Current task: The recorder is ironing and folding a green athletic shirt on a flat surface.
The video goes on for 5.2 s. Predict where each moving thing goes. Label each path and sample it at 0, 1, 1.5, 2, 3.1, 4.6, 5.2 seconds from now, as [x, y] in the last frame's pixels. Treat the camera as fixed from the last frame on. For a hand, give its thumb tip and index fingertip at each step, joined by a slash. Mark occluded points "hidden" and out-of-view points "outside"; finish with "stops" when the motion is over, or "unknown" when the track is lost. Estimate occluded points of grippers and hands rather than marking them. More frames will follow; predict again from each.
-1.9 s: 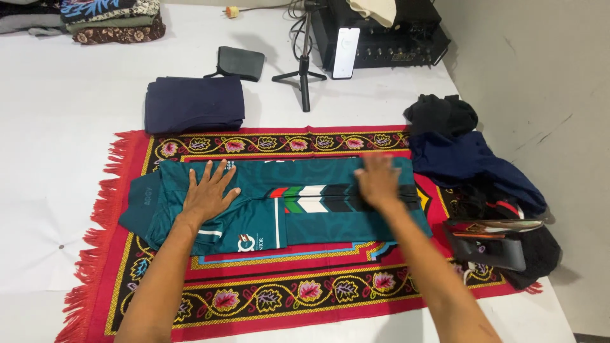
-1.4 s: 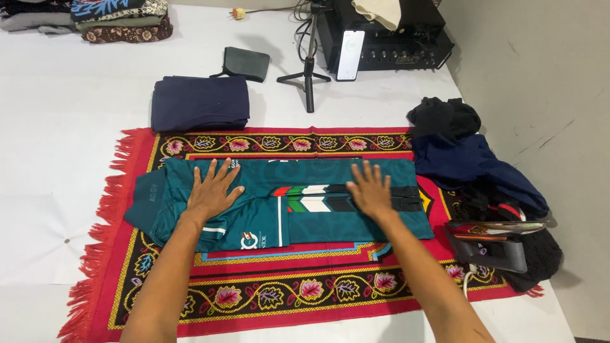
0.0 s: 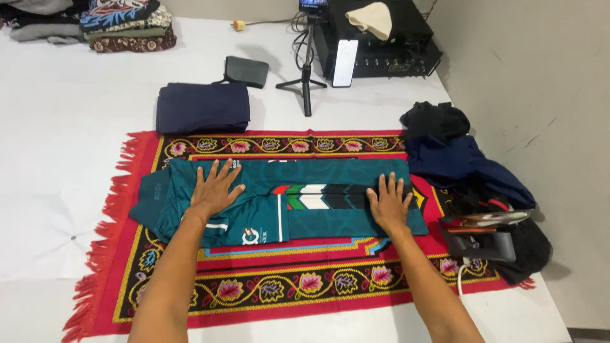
clothes iron: [483, 235] [483, 235] [479, 205] [356, 194] [365, 195] [343, 204] [423, 202]
left hand: [243, 189]/[238, 167] [272, 194]/[267, 176] [284, 196]/[274, 174] [283, 198]/[274, 176] [281, 199]/[271, 176] stops
right hand: [369, 192]/[384, 176] [473, 243]/[491, 261] [484, 209]/[496, 209] [362, 178]/[369, 162] [372, 178]/[377, 169] [348, 188]/[354, 171] [428, 183]/[439, 170]

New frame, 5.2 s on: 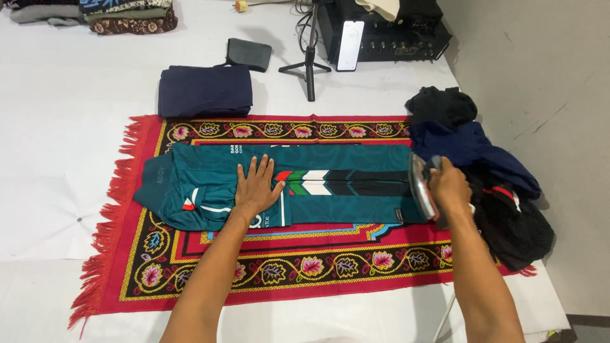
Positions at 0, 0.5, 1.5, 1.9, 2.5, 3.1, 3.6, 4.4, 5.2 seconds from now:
clothes iron: [427, 189] [472, 173] [473, 204] stops
left hand: [282, 184]/[270, 159] [282, 184]/[270, 160] [281, 183]/[269, 159] [274, 174]/[270, 159] [227, 210]/[205, 190] [196, 181]/[189, 177] [205, 167]/[197, 156] [207, 172]/[203, 152] [186, 161]/[188, 157]
right hand: [432, 171]/[445, 158] [478, 169]/[491, 181] [525, 227]/[523, 228] [345, 180]/[356, 159] [331, 186]/[340, 166] [292, 186]/[297, 167] [227, 211]/[236, 169] [255, 179]/[247, 169] [246, 194]/[243, 187]

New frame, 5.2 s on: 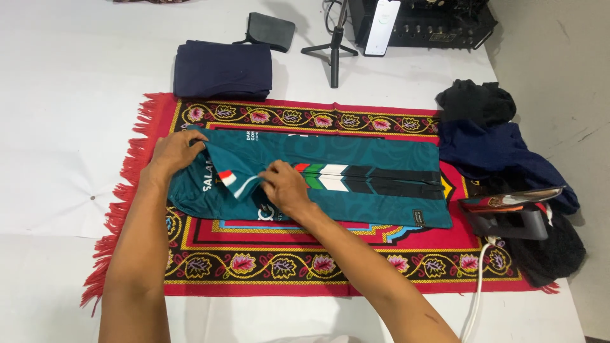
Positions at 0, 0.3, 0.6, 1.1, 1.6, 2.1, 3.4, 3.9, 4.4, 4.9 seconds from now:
clothes iron: [509, 215] [509, 215] [509, 215] [509, 215] [509, 215] [509, 215] [497, 183] [349, 172] [287, 178] [323, 169]
left hand: [203, 144]/[205, 140] [214, 137]/[208, 135] [210, 137]/[208, 134] [215, 131]/[214, 128] [282, 179]/[276, 152] [284, 182]/[277, 154] [271, 170]/[262, 148] [268, 166]/[258, 146] [252, 165]/[238, 144] [254, 166]/[241, 146]
right hand: [263, 184]/[261, 176] [288, 155]/[295, 169] [290, 157]/[297, 169] [291, 162]/[304, 154] [295, 177]/[298, 156] [394, 181]/[396, 177] [506, 189]/[517, 190] [354, 157]/[358, 144] [278, 159]/[283, 153] [317, 147]/[325, 138]

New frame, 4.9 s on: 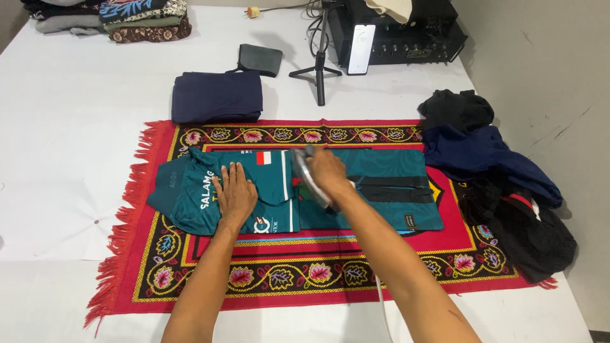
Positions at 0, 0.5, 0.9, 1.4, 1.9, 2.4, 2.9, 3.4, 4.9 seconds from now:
clothes iron: [311, 178] [373, 180] [350, 186] [374, 193] [433, 194] [380, 200] [409, 199] [428, 199] [394, 178]
left hand: [249, 182]/[236, 164] [248, 182]/[237, 164] [249, 183]/[239, 166] [250, 182]/[241, 165] [249, 181]/[241, 164] [270, 176]/[263, 159] [301, 199]/[288, 172] [301, 201]/[289, 173] [344, 210]/[335, 179]
right hand: [307, 160]/[314, 150] [374, 159]/[383, 156] [353, 166]/[361, 163] [372, 172]/[381, 170] [436, 170]/[447, 171] [381, 177]/[391, 171] [411, 179]/[419, 176] [433, 181]/[444, 176] [391, 155]/[401, 153]

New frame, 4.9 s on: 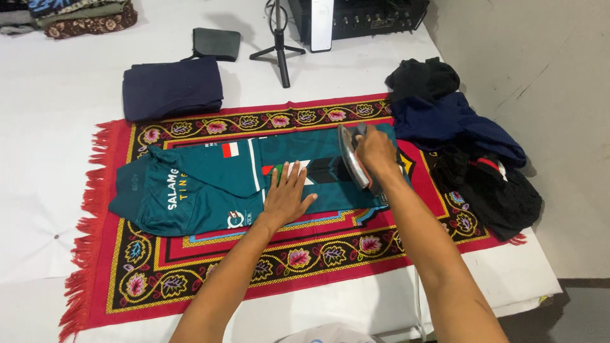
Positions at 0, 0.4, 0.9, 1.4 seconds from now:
clothes iron: [357, 159] [409, 154] [453, 152] [462, 170]
right hand: [357, 137]/[367, 133] [416, 136]/[427, 132] [480, 144]/[478, 153] [484, 172]/[486, 169]

